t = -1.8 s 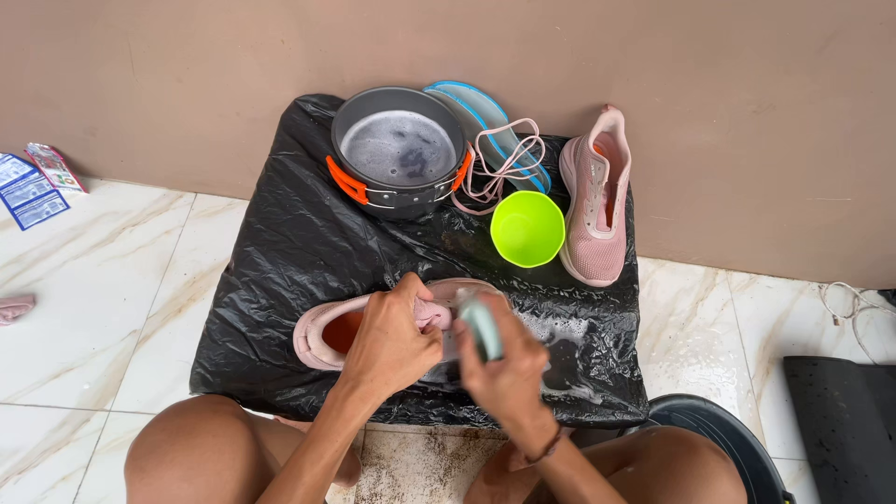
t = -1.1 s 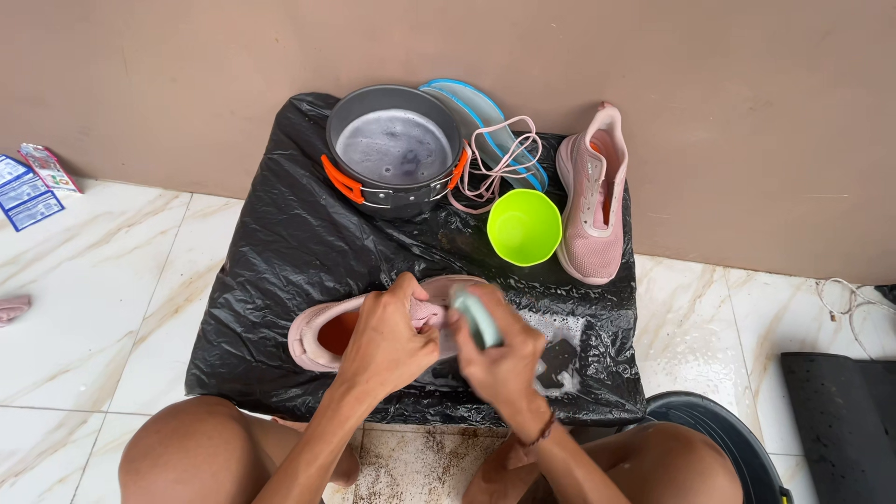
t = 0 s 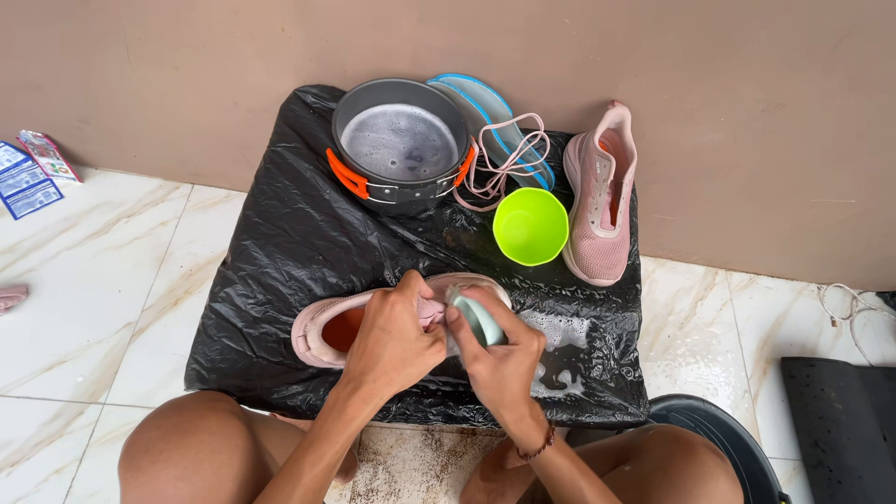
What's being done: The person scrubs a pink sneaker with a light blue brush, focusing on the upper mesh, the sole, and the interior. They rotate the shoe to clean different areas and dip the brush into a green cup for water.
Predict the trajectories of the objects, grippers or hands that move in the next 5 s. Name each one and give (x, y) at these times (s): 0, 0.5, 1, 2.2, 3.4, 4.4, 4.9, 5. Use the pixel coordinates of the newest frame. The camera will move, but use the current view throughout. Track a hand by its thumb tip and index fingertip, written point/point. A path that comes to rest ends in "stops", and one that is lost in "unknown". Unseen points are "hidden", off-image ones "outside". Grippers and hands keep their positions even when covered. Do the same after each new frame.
pink sneaker: (400, 322) (398, 319) (397, 321) (391, 314) (403, 352) (424, 322) (439, 350) (435, 348)
light blue scrub brush: (476, 316) (494, 314) (524, 291) (491, 306) (472, 371) (518, 320) (517, 315) (480, 347)
left hand: (434, 322)/(427, 302) (434, 321)/(428, 302) (432, 321)/(428, 301) (419, 319)/(411, 322) (417, 315)/(390, 331) (416, 276)/(389, 248) (436, 287)/(431, 311) (434, 283)/(429, 305)
right hand: (453, 311)/(462, 292) (471, 307)/(475, 293) (509, 278)/(514, 265) (464, 318)/(476, 287) (440, 398)/(457, 349) (494, 320)/(513, 297) (487, 317)/(523, 282) (455, 362)/(483, 315)

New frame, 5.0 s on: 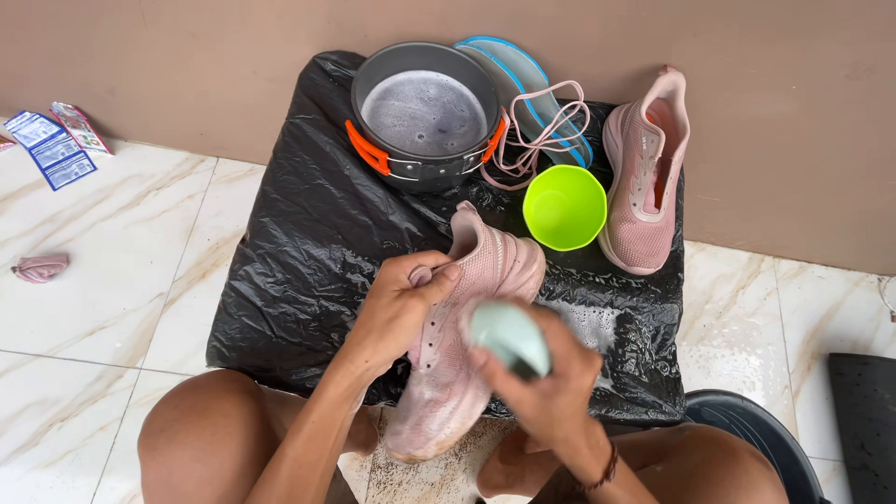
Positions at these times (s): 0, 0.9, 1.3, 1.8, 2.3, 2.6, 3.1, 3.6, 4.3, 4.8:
pink sneaker: (459, 336) (461, 344) (465, 347) (464, 348) (465, 347) (462, 348) (469, 352) (461, 350) stops
light blue scrub brush: (507, 337) (503, 332) (521, 320) (491, 359) (527, 320) (504, 331) (526, 306) (477, 356) (517, 321) (484, 369)
left hand: (460, 268)/(454, 291) (469, 271)/(489, 290) (469, 277)/(489, 292) (476, 278)/(497, 294) (466, 281)/(485, 292) (468, 282)/(486, 301) (472, 286)/(474, 305) stops
right hand: (479, 353)/(511, 303) (470, 344)/(487, 313) (488, 337)/(506, 308) (461, 383)/(460, 348) (498, 343)/(503, 312) (466, 346)/(489, 298) (495, 303)/(519, 280) (466, 365)/(471, 339) (530, 314)/(518, 295) (485, 371)/(470, 354)

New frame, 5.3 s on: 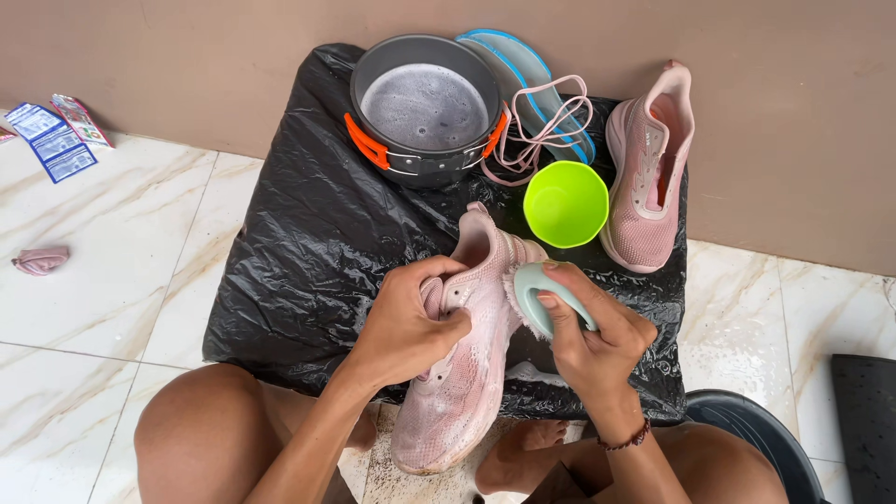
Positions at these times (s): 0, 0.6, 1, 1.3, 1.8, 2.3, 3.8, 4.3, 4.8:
left hand: (454, 326)/(476, 300) (451, 322)/(478, 290) (448, 320)/(474, 289) (454, 322)/(472, 285) (454, 321)/(441, 268) (453, 325)/(438, 270) (461, 329)/(445, 277) (458, 332)/(444, 277) (453, 320)/(437, 266)

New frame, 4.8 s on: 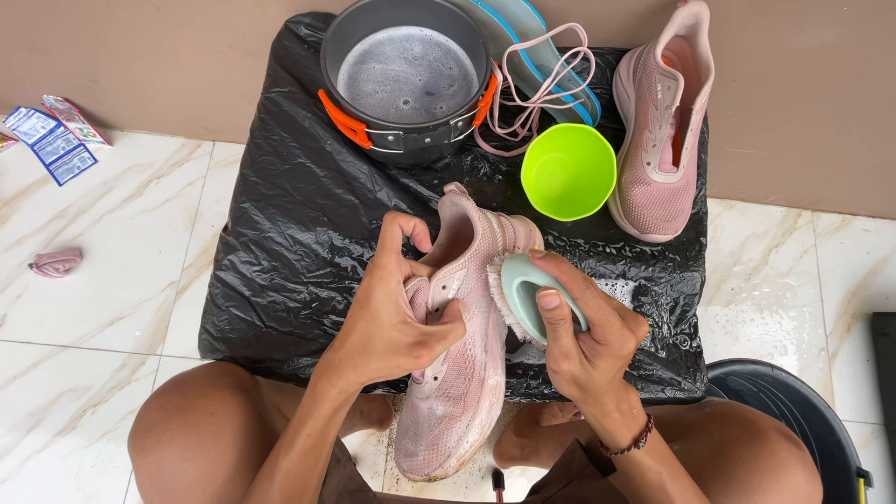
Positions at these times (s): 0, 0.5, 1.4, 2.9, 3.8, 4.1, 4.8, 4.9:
pink sneaker: (463, 332) (462, 332) (458, 330) (460, 341) (459, 341) (450, 346) stops
light blue scrub brush: (533, 297) (531, 297) (527, 299) (509, 296) (517, 291) (506, 300) (506, 293) (514, 287)
left hand: (446, 307)/(426, 250) (450, 318)/(432, 259) (443, 316)/(432, 258) (457, 290)/(442, 267) (457, 288)/(442, 269) (460, 293)/(437, 272) stops
right hand: (550, 284)/(534, 255) (549, 285)/(533, 258) (544, 290)/(528, 263) (490, 296)/(507, 257) (498, 287)/(516, 250) (483, 299)/(505, 261) (488, 290)/(510, 254) (496, 282)/(520, 249)

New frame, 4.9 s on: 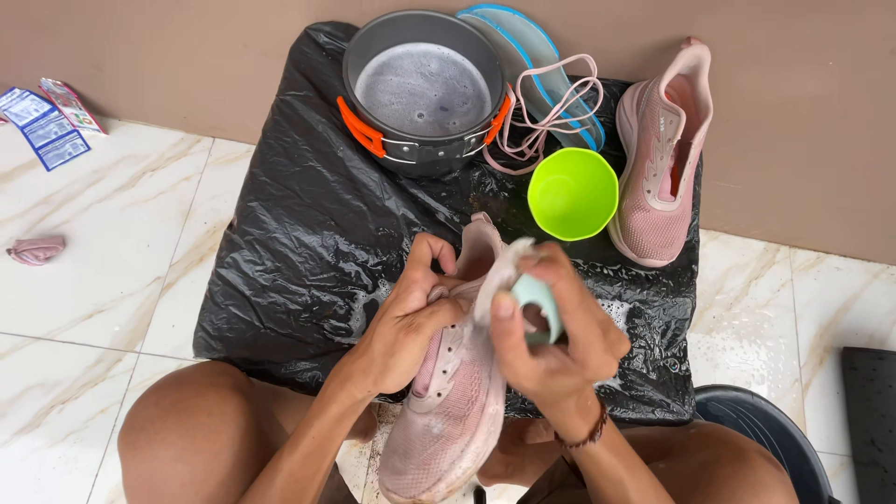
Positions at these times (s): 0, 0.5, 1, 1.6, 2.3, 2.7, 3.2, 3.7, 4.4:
pink sneaker: (456, 358) (449, 352) (450, 353) (453, 353) (453, 357) (469, 347) (457, 305) (455, 304) (443, 290)
light blue scrub brush: (524, 301) (522, 299) (491, 334) (489, 339) (513, 309) (559, 278) (537, 273) (507, 316) (483, 345)
left hand: (463, 307)/(448, 281) (455, 299)/(438, 279) (460, 291)/(442, 281) (458, 293)/(441, 281) (459, 298)/(445, 282) (471, 296)/(446, 270) (445, 252)/(456, 239) (444, 248)/(461, 246) (423, 234)/(439, 233)
right hand: (506, 295)/(530, 265) (508, 293)/(513, 270) (474, 335)/(488, 291) (472, 345)/(481, 305) (497, 311)/(506, 284) (561, 266)/(574, 241) (504, 276)/(533, 237) (469, 324)/(502, 279) (450, 357)/(479, 298)

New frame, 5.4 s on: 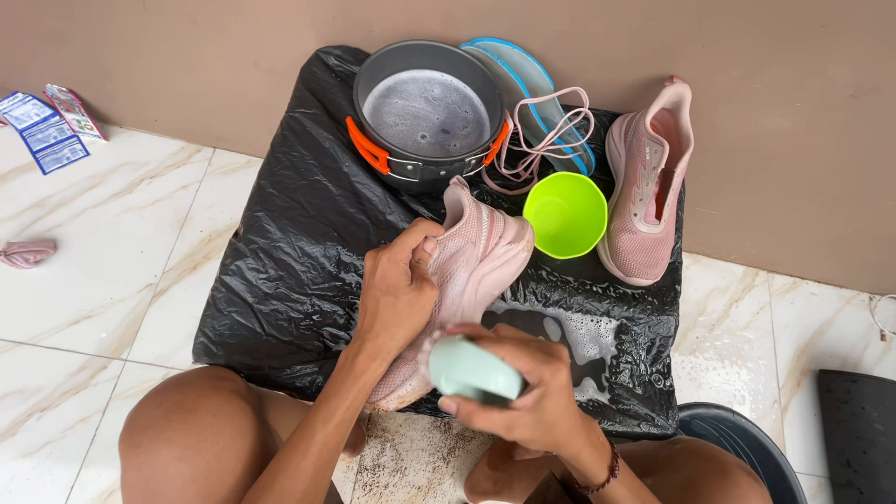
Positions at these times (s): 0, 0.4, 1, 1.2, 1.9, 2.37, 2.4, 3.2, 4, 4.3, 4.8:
pink sneaker: (448, 297) (450, 296) (453, 296) (452, 298) (452, 291) (457, 295) (456, 295) (452, 288) (453, 302) (440, 349) (439, 346)
light blue scrub brush: (473, 371) (504, 299) (482, 375) (433, 436) (444, 419) (381, 459) (378, 462) (443, 413) (495, 331) (599, 283) (548, 294)
left hand: (426, 246)/(445, 244) (429, 242)/(446, 242) (431, 247)/(449, 249) (431, 252)/(449, 251) (425, 244)/(437, 254) (435, 251)/(452, 255) (436, 252)/(452, 256) (433, 242)/(449, 239) (438, 247)/(452, 252) (431, 287)/(451, 293) (495, 282)/(470, 283)
right hand: (444, 407)/(451, 352) (473, 310)/(497, 275) (459, 390)/(480, 349) (405, 444)/(425, 422) (420, 414)/(446, 403) (387, 448)/(391, 448) (392, 451)/(389, 457) (410, 438)/(424, 403) (466, 351)/(480, 303) (573, 289)/(603, 273) (509, 305)/(541, 273)

